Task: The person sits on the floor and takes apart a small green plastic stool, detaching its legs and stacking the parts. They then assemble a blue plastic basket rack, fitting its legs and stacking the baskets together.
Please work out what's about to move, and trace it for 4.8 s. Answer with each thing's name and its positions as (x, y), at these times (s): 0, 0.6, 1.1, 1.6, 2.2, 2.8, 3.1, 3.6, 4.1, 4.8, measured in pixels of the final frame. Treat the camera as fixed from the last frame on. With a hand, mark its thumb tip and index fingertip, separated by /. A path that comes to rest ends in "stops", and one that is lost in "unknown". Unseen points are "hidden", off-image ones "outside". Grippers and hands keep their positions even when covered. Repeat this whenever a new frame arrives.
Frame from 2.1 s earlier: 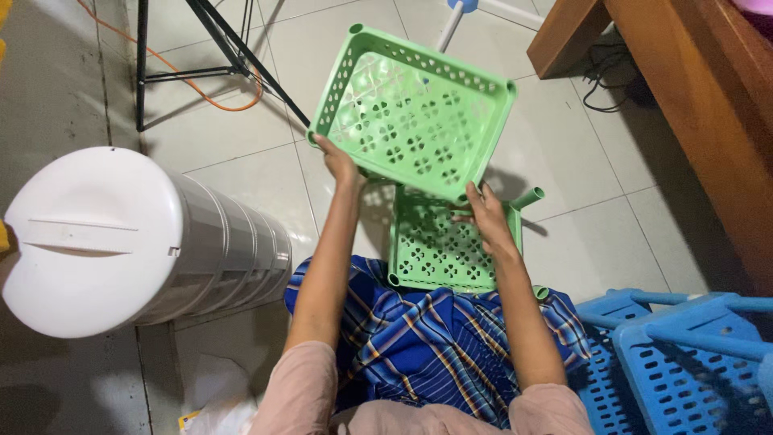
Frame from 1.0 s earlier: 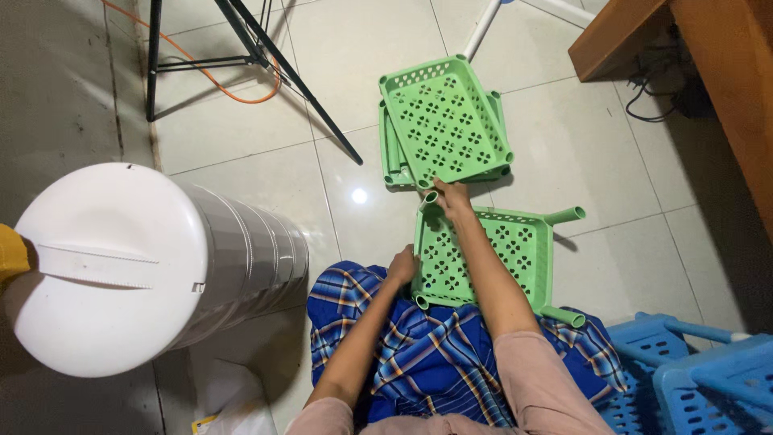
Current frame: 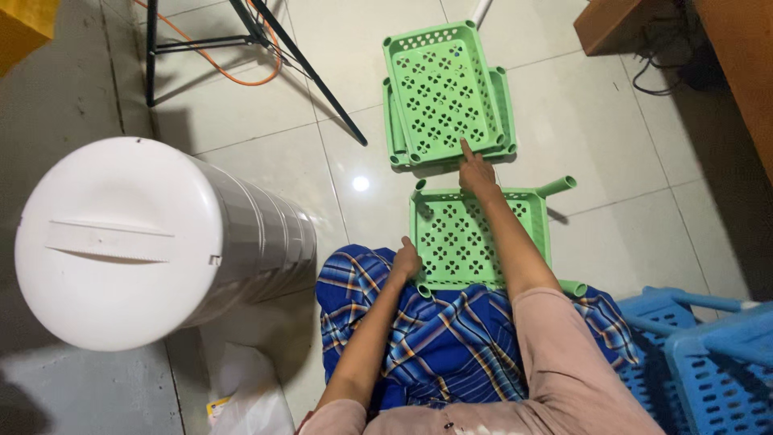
green perforated plastic tray: (442, 94) (447, 110) stops
green perforated plastic base tray: (476, 239) (477, 239) (492, 226) (493, 228) (497, 229) (498, 232) (501, 234) (503, 241) stops
green plastic leg tube: (424, 290) (424, 290) (440, 274) (443, 279) (476, 254) (457, 154) stops
green plastic leg tube: (419, 188) (419, 188) (419, 188) (419, 188) (419, 188) (419, 188) (437, 187) (436, 201) (449, 174) (448, 148)
left hand: (419, 252)/(408, 236) (426, 249)/(412, 235) (436, 240)/(429, 234) (445, 254)/(431, 246) (446, 262)/(434, 255) (442, 233)/(428, 223) (436, 208)/(421, 189) (427, 202)/(430, 192) (434, 208)/(431, 192) (436, 206)/(432, 196)
right hand: (461, 168)/(457, 158) (465, 183)/(455, 163) (422, 277)/(419, 254) (420, 273)/(423, 260) (457, 249)/(464, 241) (455, 163)/(457, 134) (432, 189)/(430, 164) (420, 194)/(427, 187) (429, 171)/(436, 167) (453, 162)/(448, 141)

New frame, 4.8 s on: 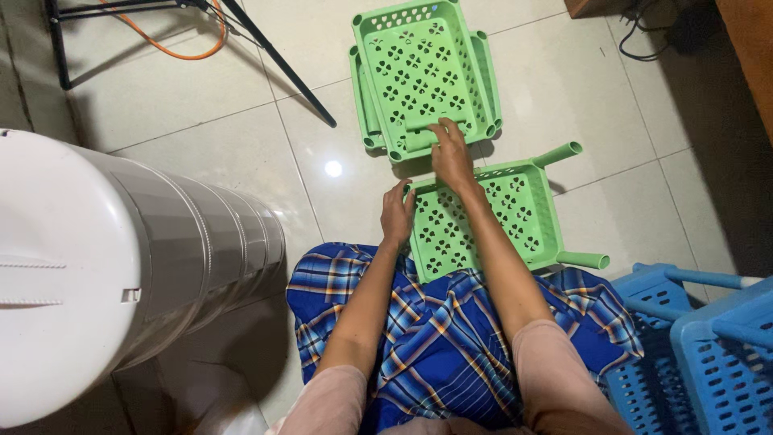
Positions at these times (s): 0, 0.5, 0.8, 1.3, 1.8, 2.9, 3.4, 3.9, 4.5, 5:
green perforated plastic base tray: (483, 222) (489, 224) (466, 227) (453, 226) (451, 225) (456, 218) (435, 208) stops
green plastic leg tube: (558, 155) (558, 155) (553, 159) (539, 153) (561, 140) (412, 86) stops
green plastic leg tube: (583, 260) (583, 260) (583, 260) (583, 260) (583, 260) (583, 260) (565, 225) (562, 221) (563, 204) (490, 159)
left hand: (415, 190)/(410, 178) (433, 201)/(440, 179) (488, 189)/(490, 164) (481, 174)/(503, 151) (477, 177)/(502, 152) (491, 224)/(496, 186) (514, 241)/(522, 203) (522, 228)/(529, 198) (515, 227)/(517, 194) (376, 198)/(351, 171)
right hand: (432, 139)/(425, 115) (564, 164)/(596, 136) (537, 149)/(547, 141) (525, 142)/(536, 132) (549, 138)/(558, 125) (546, 213)/(559, 191) (531, 219)/(538, 205) (535, 204)/(538, 199) (543, 197)/(557, 188) (485, 163)/(483, 141)

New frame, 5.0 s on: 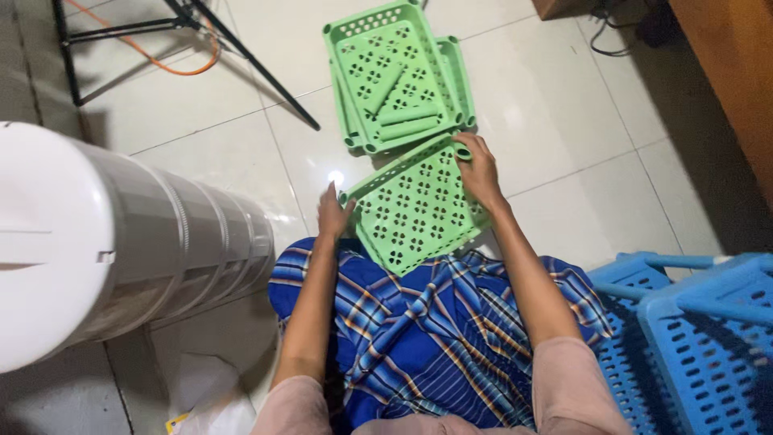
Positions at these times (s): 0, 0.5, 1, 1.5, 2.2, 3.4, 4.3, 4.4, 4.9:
green perforated plastic base tray: (418, 205) (428, 204) (435, 201) (460, 196) (433, 240) (483, 200) (478, 219) (482, 224) (478, 264)
green plastic leg tube: (461, 151) (404, 126) stops
short green plastic foot: hidden hidden hidden (543, 167) (468, 238) (527, 249) (543, 202) (534, 198) (483, 180)
short green plastic foot: hidden hidden hidden (411, 164) (364, 161) (493, 134) (486, 146) (492, 149) (458, 191)
left hand: (361, 196)/(337, 171) (362, 192)/(351, 181) (384, 211)/(382, 199) (389, 216)/(394, 183) (417, 229)/(439, 216) (509, 276)/(509, 248) (489, 294)/(490, 271) (497, 301)/(496, 277) (460, 238)/(432, 196)
right hand: (458, 156)/(454, 134) (424, 132)/(417, 108) (492, 198)/(500, 192) (541, 184)/(557, 166) (475, 209)/(476, 205) (549, 221)/(528, 237) (553, 169)/(550, 175) (541, 156)/(537, 154) (461, 178)/(460, 180)

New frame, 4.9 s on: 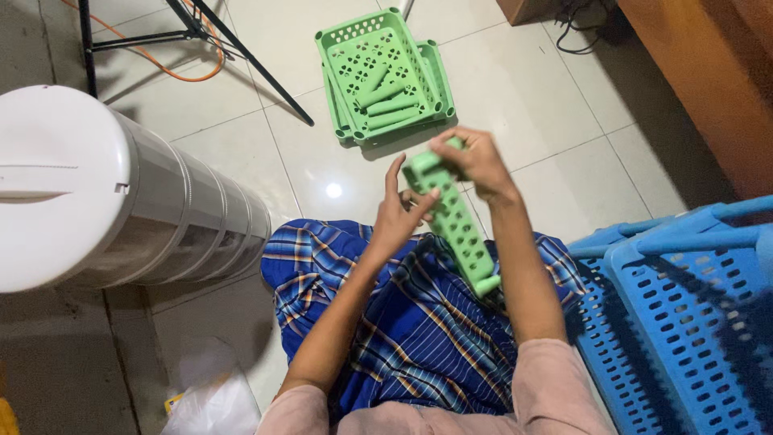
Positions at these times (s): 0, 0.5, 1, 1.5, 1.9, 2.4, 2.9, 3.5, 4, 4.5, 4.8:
green perforated plastic base tray: (454, 224) (403, 227) (391, 226) (418, 231) (439, 233) (439, 234) (431, 234) (423, 230) (419, 224) (427, 126) (415, 157)
short green plastic foot: (453, 145) (435, 143) (388, 115) (358, 112) stops
short green plastic foot: (432, 157) (346, 171) (316, 176) (356, 165) (412, 181) (433, 198) (470, 182) (425, 144) (376, 70) stops
short green plastic foot: hidden hidden (351, 162) (361, 154) (373, 141) (384, 144) (372, 148) (366, 156) (356, 138) outside (431, 86)
short green plastic foot: hidden (433, 212) (429, 206) (435, 209) (434, 209) (434, 208) (433, 207) (440, 200) (422, 190) (420, 110) (419, 44)
left hand: (435, 198)/(410, 166) (361, 198)/(356, 188) (343, 205)/(340, 199) (381, 196)/(374, 187) (433, 214)/(418, 197) (441, 225)/(433, 201) (429, 227)/(421, 209) (372, 224)/(367, 216) (389, 227)/(392, 204) (425, 234)/(408, 185) (418, 220)/(404, 184)
right hand: (433, 144)/(434, 148) (432, 125)/(436, 111) (389, 100)/(387, 98) (398, 128)/(390, 137) (414, 172)/(422, 182) (435, 182)/(440, 196) (479, 158)/(484, 174) (433, 131)/(431, 135) (413, 117)/(411, 115) (461, 27)/(440, 16) (438, 85)/(431, 79)

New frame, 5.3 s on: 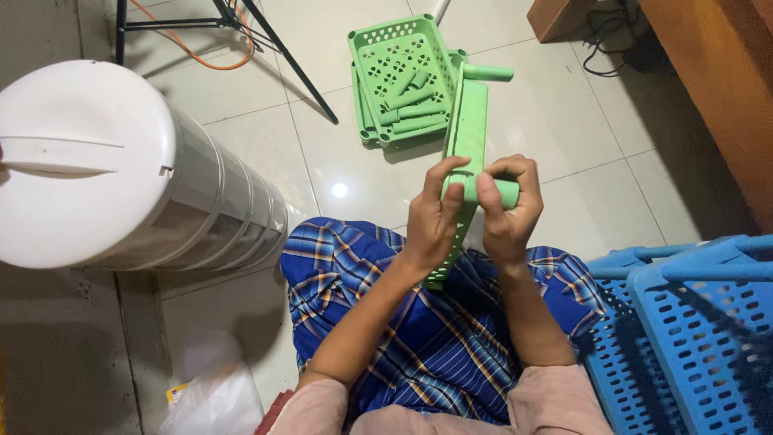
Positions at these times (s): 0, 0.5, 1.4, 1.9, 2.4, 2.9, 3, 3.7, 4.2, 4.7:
green perforated plastic base tray: (464, 151) (451, 151) (378, 179) (384, 141) (448, 186) (447, 239) (448, 241) (439, 225) (437, 221) (416, 224)
short green plastic foot: (502, 193) (500, 207) (478, 153) (451, 120) (405, 62) stops
short green plastic foot: (496, 74) (474, 77) (364, 65) (394, 29) (502, 117) (486, 178) (482, 182) (480, 197) (502, 196) (461, 175)
left hand: (457, 184)/(458, 158) (451, 201)/(455, 187) (318, 249)/(331, 234) (375, 240)/(366, 237) (446, 258)/(434, 211) (465, 195)/(438, 154) (467, 201)/(451, 164) (474, 207)/(460, 185) (467, 212)/(454, 191) (415, 213)/(402, 199)
right hand: (485, 180)/(489, 177) (498, 182)/(493, 194) (481, 146)/(484, 140) (448, 78)/(442, 65) (494, 108)/(461, 106) (476, 177)/(452, 171) (473, 174)/(461, 176) (486, 181)/(482, 198) (511, 181)/(506, 194) (470, 160)/(462, 167)

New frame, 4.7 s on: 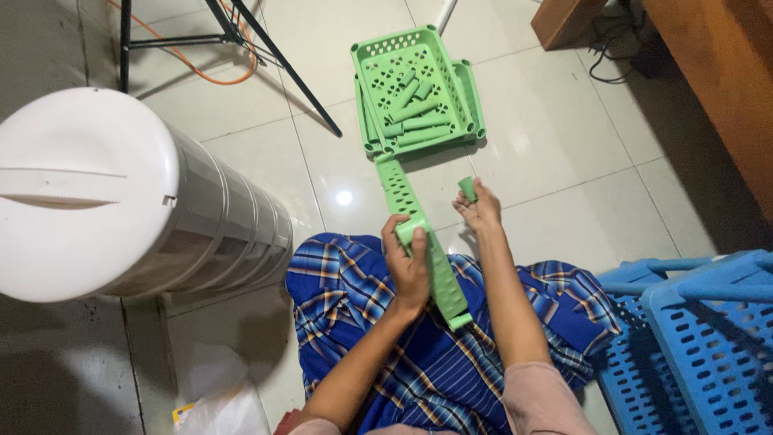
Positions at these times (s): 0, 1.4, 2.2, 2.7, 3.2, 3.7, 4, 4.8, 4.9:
green perforated plastic base tray: (423, 242) (448, 194) (432, 97) (420, 84) (417, 95) stops
short green plastic foot: (467, 188) (396, 59) hidden hidden hidden hidden hidden hidden hidden
left hand: (422, 231)/(408, 216) (436, 213)/(418, 182) (373, 139)/(381, 144) (371, 116)/(369, 115) (361, 141)/(349, 146) (428, 163)/(418, 153) (554, 202)/(556, 197) (748, 301)/(767, 281) (739, 292)/(759, 278)
right hand: (476, 172)/(468, 178) (497, 234)/(501, 219) (467, 132)/(458, 130) (445, 101)/(440, 106) (464, 129)/(459, 134) (510, 173)/(500, 166) (580, 207)/(574, 193) outside outside

